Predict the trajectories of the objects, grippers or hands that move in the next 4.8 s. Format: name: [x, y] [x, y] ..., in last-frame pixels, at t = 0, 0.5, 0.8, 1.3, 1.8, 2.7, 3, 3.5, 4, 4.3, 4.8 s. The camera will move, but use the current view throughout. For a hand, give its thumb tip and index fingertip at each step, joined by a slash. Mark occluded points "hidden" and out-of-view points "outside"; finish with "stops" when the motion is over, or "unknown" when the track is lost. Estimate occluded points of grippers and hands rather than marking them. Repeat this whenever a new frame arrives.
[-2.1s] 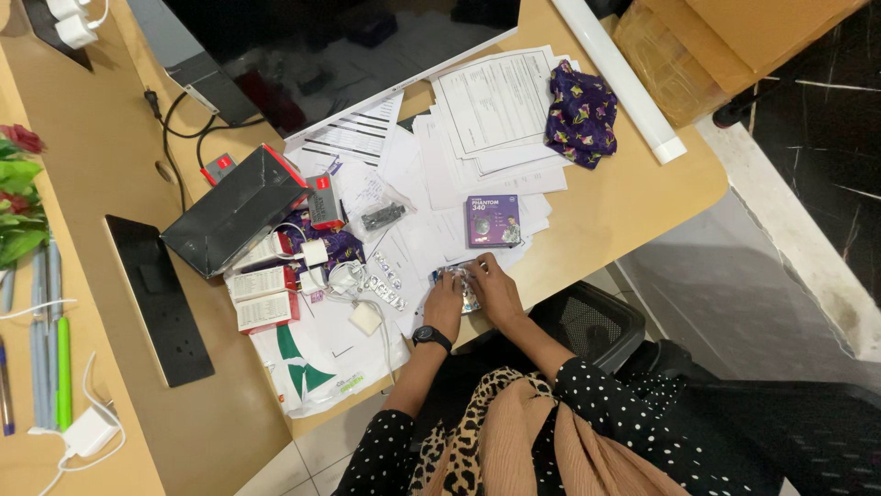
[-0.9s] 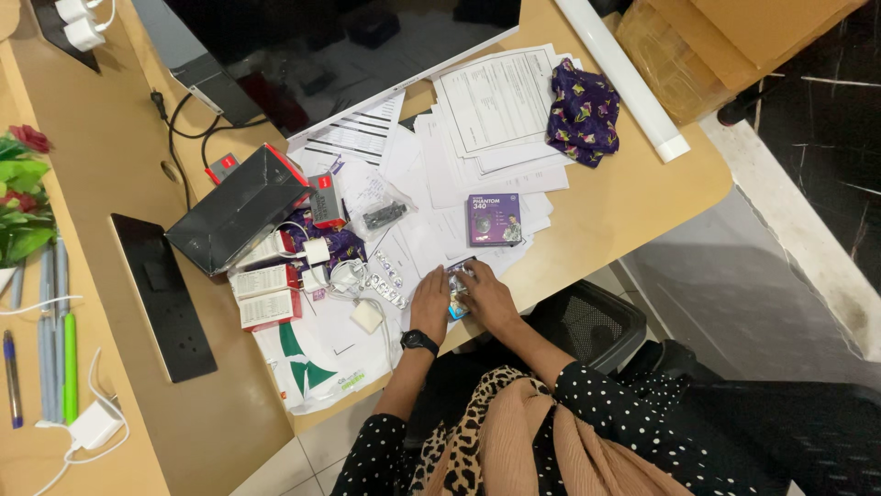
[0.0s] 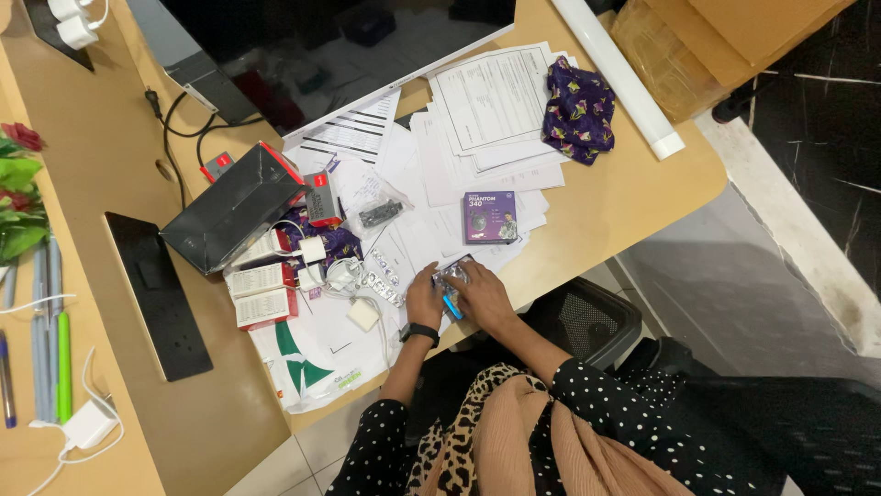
left hand: [438, 287]/[436, 262] [435, 280]/[431, 266] [434, 280]/[433, 268] [438, 279]/[434, 273] [435, 273]/[433, 277] [435, 279]/[425, 276] [439, 282]/[427, 275] [435, 291]/[429, 274] [435, 286]/[428, 273] [404, 279]/[394, 268] [390, 283]/[384, 273]
right hand: [462, 300]/[445, 274] [463, 290]/[440, 271] [459, 293]/[443, 270] [458, 296]/[453, 263] [457, 290]/[458, 258] [459, 290]/[452, 272] [456, 288]/[452, 271] [459, 301]/[448, 271] [456, 301]/[448, 273] [455, 299]/[449, 275] [469, 281]/[467, 265]

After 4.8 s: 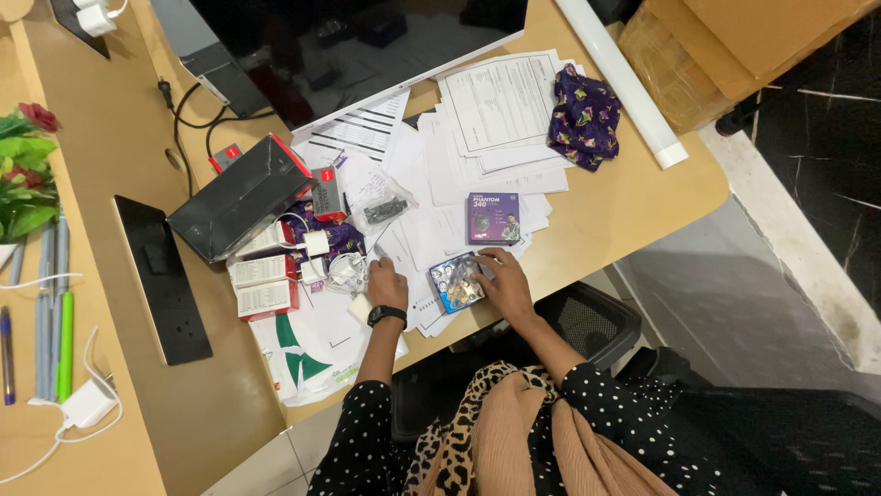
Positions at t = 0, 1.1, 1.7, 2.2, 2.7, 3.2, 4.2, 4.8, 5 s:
small silver and red blister strip: [381, 258] [444, 293] [440, 290] [437, 288] [440, 290] [438, 289] [441, 289] hidden hidden
long silver blister strip: [383, 283] [383, 283] [383, 283] [383, 283] [383, 283] [383, 283] [374, 284] [444, 283] [449, 279]
left hand: [395, 276]/[389, 266] [435, 299]/[434, 296] [439, 303]/[431, 291] [435, 306]/[429, 292] [438, 303]/[430, 292] [440, 303]/[430, 292] [391, 294]/[388, 290] [429, 292]/[431, 285] [441, 295]/[443, 290]
right hand: [475, 276]/[474, 259] [450, 293]/[445, 278] [453, 298]/[439, 284] [448, 296]/[441, 284] [447, 299]/[438, 282] [447, 298]/[439, 278] [457, 287]/[457, 271] [469, 269]/[466, 263] [462, 282]/[463, 262]

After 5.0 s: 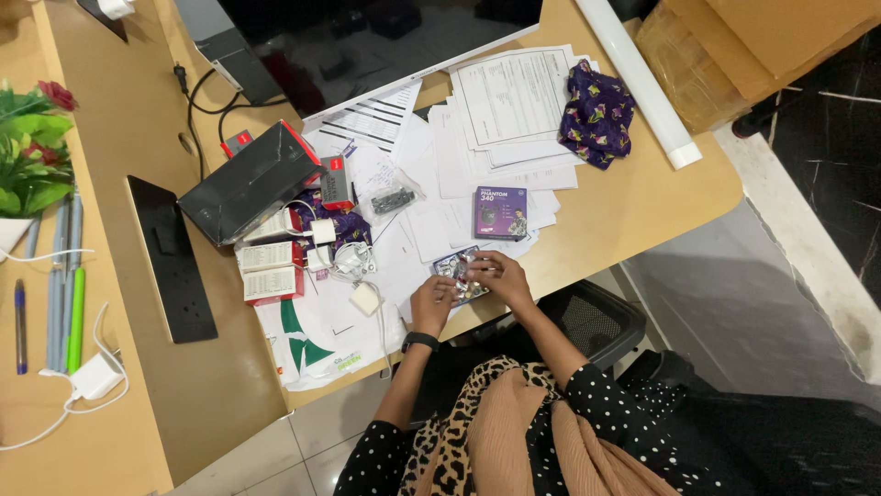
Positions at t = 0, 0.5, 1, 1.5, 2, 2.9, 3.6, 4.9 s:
blister pack of round white pills: [352, 259] [352, 259] [352, 259] [352, 259] [352, 259] [353, 262] [362, 262] [398, 267]
left hand: [451, 288]/[453, 283] [455, 300]/[451, 293] [453, 296]/[448, 269] [447, 300]/[445, 269] [413, 283]/[406, 265] [379, 299]/[371, 271] [396, 289]/[388, 260] [401, 293]/[403, 282]
right hand: [473, 276]/[474, 256] [463, 289]/[455, 270] [465, 295]/[457, 272] [469, 299]/[456, 273] [459, 299]/[450, 271] [455, 297]/[447, 271] [455, 295]/[451, 271] [459, 286]/[458, 258]

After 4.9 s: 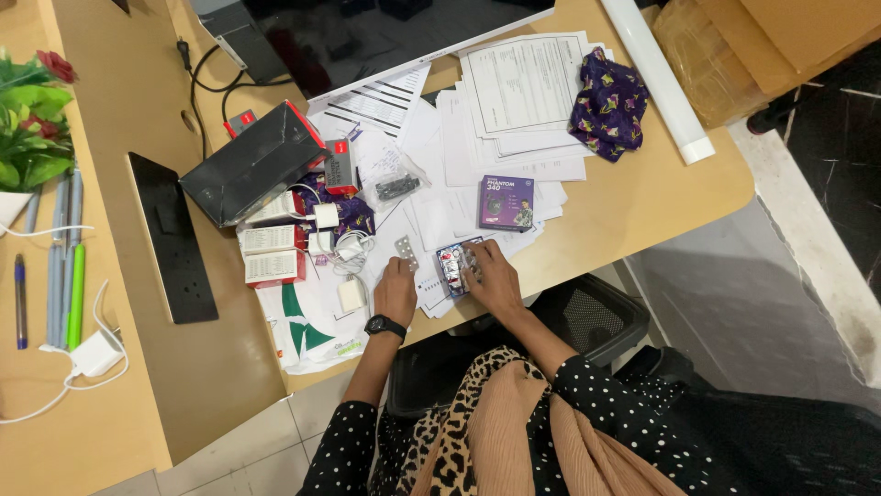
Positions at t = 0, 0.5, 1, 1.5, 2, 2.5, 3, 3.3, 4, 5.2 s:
blister pack of round white pills: [405, 252] [413, 251] [406, 258] [472, 276] [471, 278] [467, 276] [466, 276] [462, 279] hidden [443, 289]
cream charger with cable: [351, 295] [351, 295] [351, 295] [351, 295] [351, 295] [351, 295] [351, 295] [351, 295] [328, 297] [342, 301]
left hand: [407, 278]/[409, 267] [432, 266]/[395, 241] [421, 276]/[394, 246] [465, 297]/[472, 256] [449, 291]/[479, 261] [450, 296]/[465, 259] [455, 284]/[462, 262] [418, 268]/[422, 253] [329, 286]/[328, 274] [329, 267]/[305, 247]
right hand: [466, 273]/[466, 244] [471, 267]/[472, 239] [489, 256]/[489, 232] [479, 255]/[479, 246] [483, 272]/[482, 257] [483, 272]/[481, 259] [479, 278]/[483, 266] [470, 272]/[477, 257] [412, 304]/[403, 284] [410, 313]/[399, 287]

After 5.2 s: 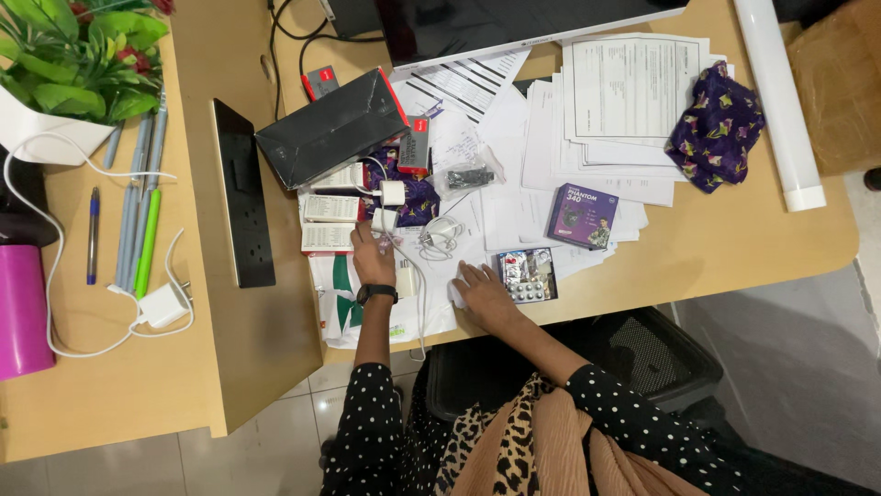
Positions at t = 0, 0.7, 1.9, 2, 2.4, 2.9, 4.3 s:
purple Phantom 340 box lid: [582, 216] [582, 216] [582, 216] [582, 216] [582, 216] [582, 216] [553, 223]
small blue box tray: [526, 274] [526, 274] [526, 274] [526, 274] [526, 274] [517, 272] [485, 276]
blister pack of orange pills: hidden [389, 258] [514, 283] [515, 279] [510, 267] [508, 264] [476, 263]
coiled white cable: [440, 237] [440, 237] [440, 237] [440, 237] [440, 237] [440, 237] [483, 200]
left hand: [389, 247]/[370, 222] [386, 267]/[383, 250] [510, 287]/[504, 280] [500, 285]/[495, 272] [472, 282]/[467, 269] [499, 279]/[493, 256] [478, 216]/[463, 187]
right hand: [465, 309]/[457, 280] [467, 302]/[453, 280] [526, 285]/[524, 281] [526, 282]/[525, 276] [525, 272]/[529, 262] [526, 282]/[518, 260] [536, 244]/[582, 210]

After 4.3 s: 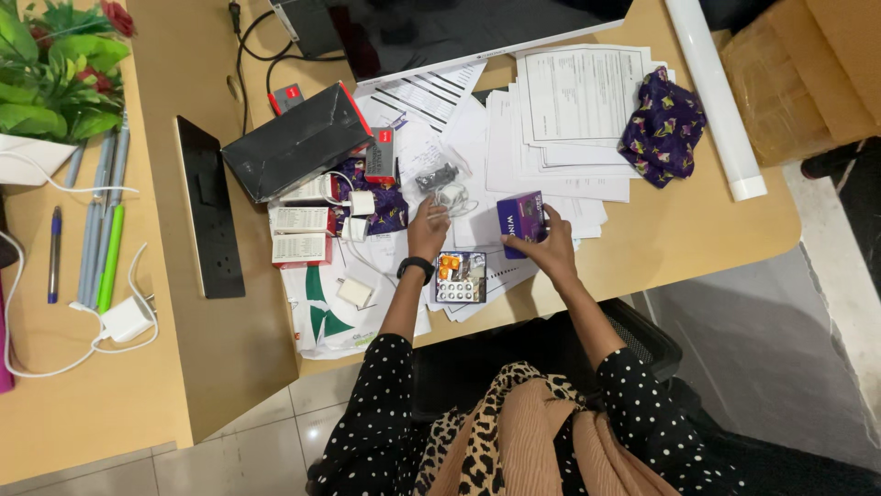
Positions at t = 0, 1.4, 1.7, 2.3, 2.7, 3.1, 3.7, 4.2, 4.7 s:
purple Phantom 340 box lid: [522, 222] [479, 271] [478, 276] [472, 281] stops
coiled white cable: [452, 203] [468, 210] stops
left hand: [449, 218]/[433, 192] [458, 283]/[450, 271] [453, 278]/[445, 267] [449, 274]/[440, 262] [447, 274]/[439, 263] [446, 273]/[439, 262] [444, 275]/[439, 265] [444, 278]/[441, 266] [448, 281]/[436, 250]
right hand: [504, 241]/[548, 207] [463, 303]/[512, 255] [481, 297]/[509, 265] [489, 304]/[500, 272] [489, 305]/[498, 271] stops

